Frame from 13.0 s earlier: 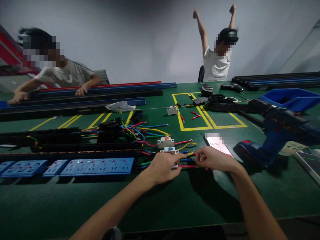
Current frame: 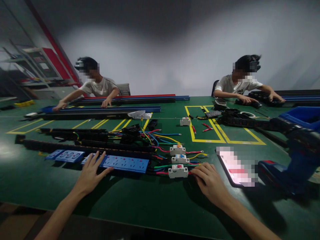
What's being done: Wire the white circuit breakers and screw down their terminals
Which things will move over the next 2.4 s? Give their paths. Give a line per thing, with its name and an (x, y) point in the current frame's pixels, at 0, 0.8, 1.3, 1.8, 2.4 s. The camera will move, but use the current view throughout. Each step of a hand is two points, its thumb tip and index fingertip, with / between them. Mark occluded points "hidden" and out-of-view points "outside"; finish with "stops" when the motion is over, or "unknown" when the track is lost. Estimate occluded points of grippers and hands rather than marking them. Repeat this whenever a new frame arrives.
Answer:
left hand: (109, 166)/(104, 152) (164, 184)/(167, 168) (166, 176)/(173, 170) (180, 197)/(177, 179) (192, 202)/(188, 190)
right hand: (196, 174)/(190, 172) (196, 175)/(190, 173) (196, 175)/(190, 173) (197, 179)/(193, 170) (164, 171)/(160, 170)

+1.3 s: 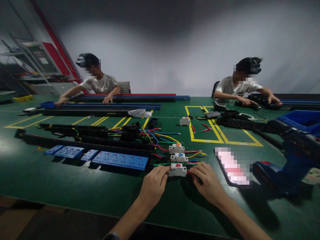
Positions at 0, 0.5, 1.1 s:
left hand: (165, 173)/(172, 168) (178, 194)/(176, 176) (190, 198)/(186, 187)
right hand: (194, 174)/(188, 171) (195, 177)/(192, 168) (164, 168)/(160, 167)

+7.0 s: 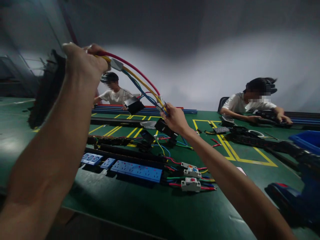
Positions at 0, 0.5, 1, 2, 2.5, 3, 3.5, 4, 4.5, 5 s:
black power strip with red, yellow and blue cables: (67, 67) outside (33, 166) (86, 187) (90, 184) (98, 178) (99, 180) (103, 180) (108, 180) (108, 180)
black plastic module: (165, 128) (181, 197) (200, 206) (222, 217) (217, 212) (217, 210) (217, 210) (217, 216) (224, 203) (194, 181)
right hand: (162, 113)/(163, 109) (157, 147)/(160, 138) (185, 220)/(171, 204) (198, 220)/(190, 215) (200, 218)/(190, 214) (198, 218)/(191, 215) (195, 219)/(192, 214) (211, 207)/(205, 200) (224, 199)/(217, 191) (204, 197)/(192, 190)

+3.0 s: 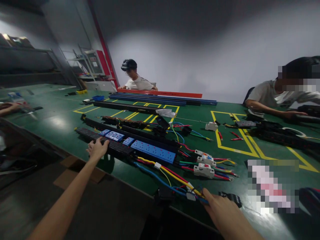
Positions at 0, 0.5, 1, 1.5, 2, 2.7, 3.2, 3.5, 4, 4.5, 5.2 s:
black power strip with red, yellow and blue cables: (122, 151) (124, 150) (127, 149) (131, 151) (130, 151) (128, 151) (129, 151) (132, 152) (133, 152) (130, 152) (123, 149)
black plastic module: (230, 199) (230, 199) (230, 203) (239, 194) (209, 166) (158, 159) (159, 159) (163, 156) (164, 155) stops
left hand: (111, 140)/(105, 138) (160, 203)/(167, 190) (162, 175)/(168, 171) (157, 190)/(172, 184) (171, 196)/(177, 174) (162, 161)/(160, 152) (157, 164)/(160, 152) (161, 159)/(165, 149) (161, 158)/(164, 149) (146, 156)/(146, 144) (119, 151)/(118, 144)
right hand: (209, 200)/(201, 196) (205, 200)/(202, 196) (224, 193)/(218, 187) (240, 190)/(233, 181) (220, 180)/(209, 172) (207, 216)/(202, 190) (213, 200)/(207, 193) (212, 198)/(207, 187) (211, 197)/(206, 185) (212, 195)/(208, 186) (232, 203)/(223, 196)

